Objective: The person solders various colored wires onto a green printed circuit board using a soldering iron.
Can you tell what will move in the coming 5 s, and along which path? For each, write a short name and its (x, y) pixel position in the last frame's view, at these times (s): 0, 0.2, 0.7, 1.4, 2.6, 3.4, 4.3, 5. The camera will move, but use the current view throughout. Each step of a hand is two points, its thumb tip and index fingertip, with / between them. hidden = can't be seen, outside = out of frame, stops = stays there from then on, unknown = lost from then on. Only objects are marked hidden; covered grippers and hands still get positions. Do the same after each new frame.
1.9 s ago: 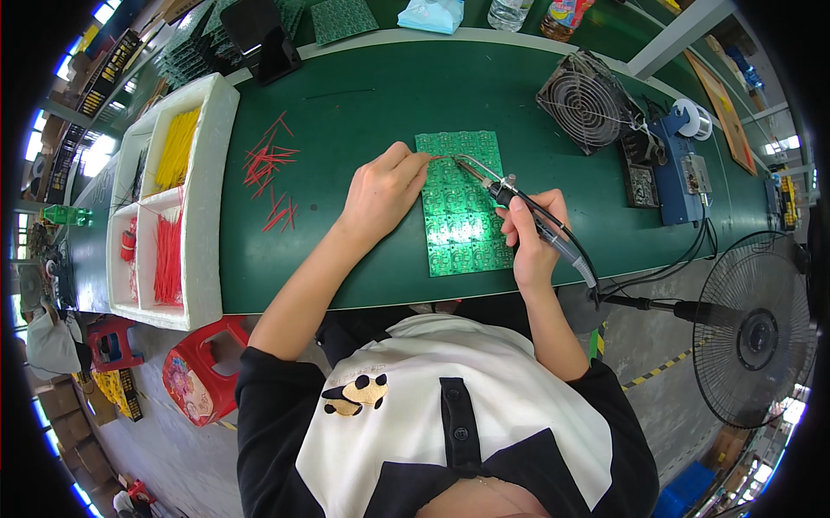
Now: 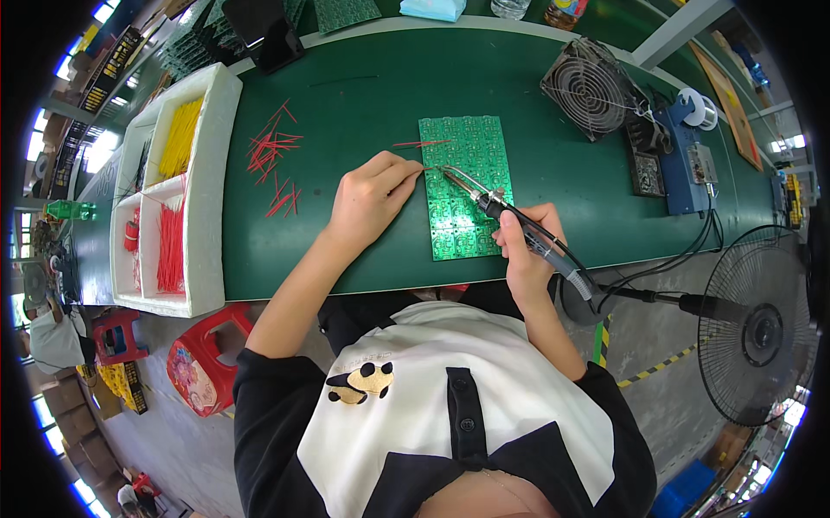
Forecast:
soldering iron: (514, 220) (512, 218) (512, 217) (528, 212) (559, 212) (530, 218) (527, 220) (550, 215)
small bunch of red wires: (281, 201) (281, 201) (281, 201) (281, 201) (398, 172) (442, 170) stops
left hand: (414, 176)/(419, 167) (413, 173)/(418, 164) (414, 172)/(418, 165) (414, 173)/(418, 163) (394, 176)/(395, 164) (431, 181)/(434, 174) stops
right hand: (505, 214)/(514, 220) (505, 211)/(513, 219) (505, 211)/(512, 218) (523, 212)/(530, 213) (562, 210)/(565, 214) (525, 212)/(532, 219) (518, 215)/(528, 220) (551, 215)/(553, 218)

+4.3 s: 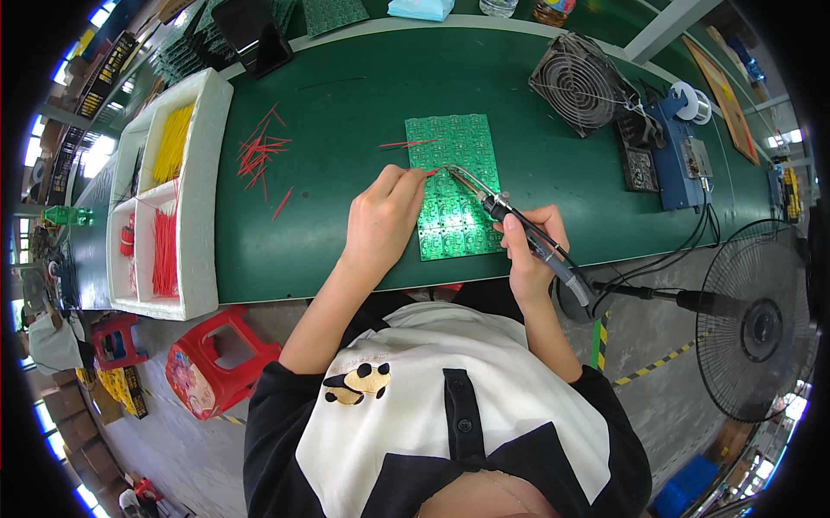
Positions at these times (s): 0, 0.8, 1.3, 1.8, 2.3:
soldering iron: (516, 221) (539, 216) (520, 221) stops
right hand: (507, 217)/(518, 222) (541, 216)/(543, 219) (510, 215)/(518, 220) stops

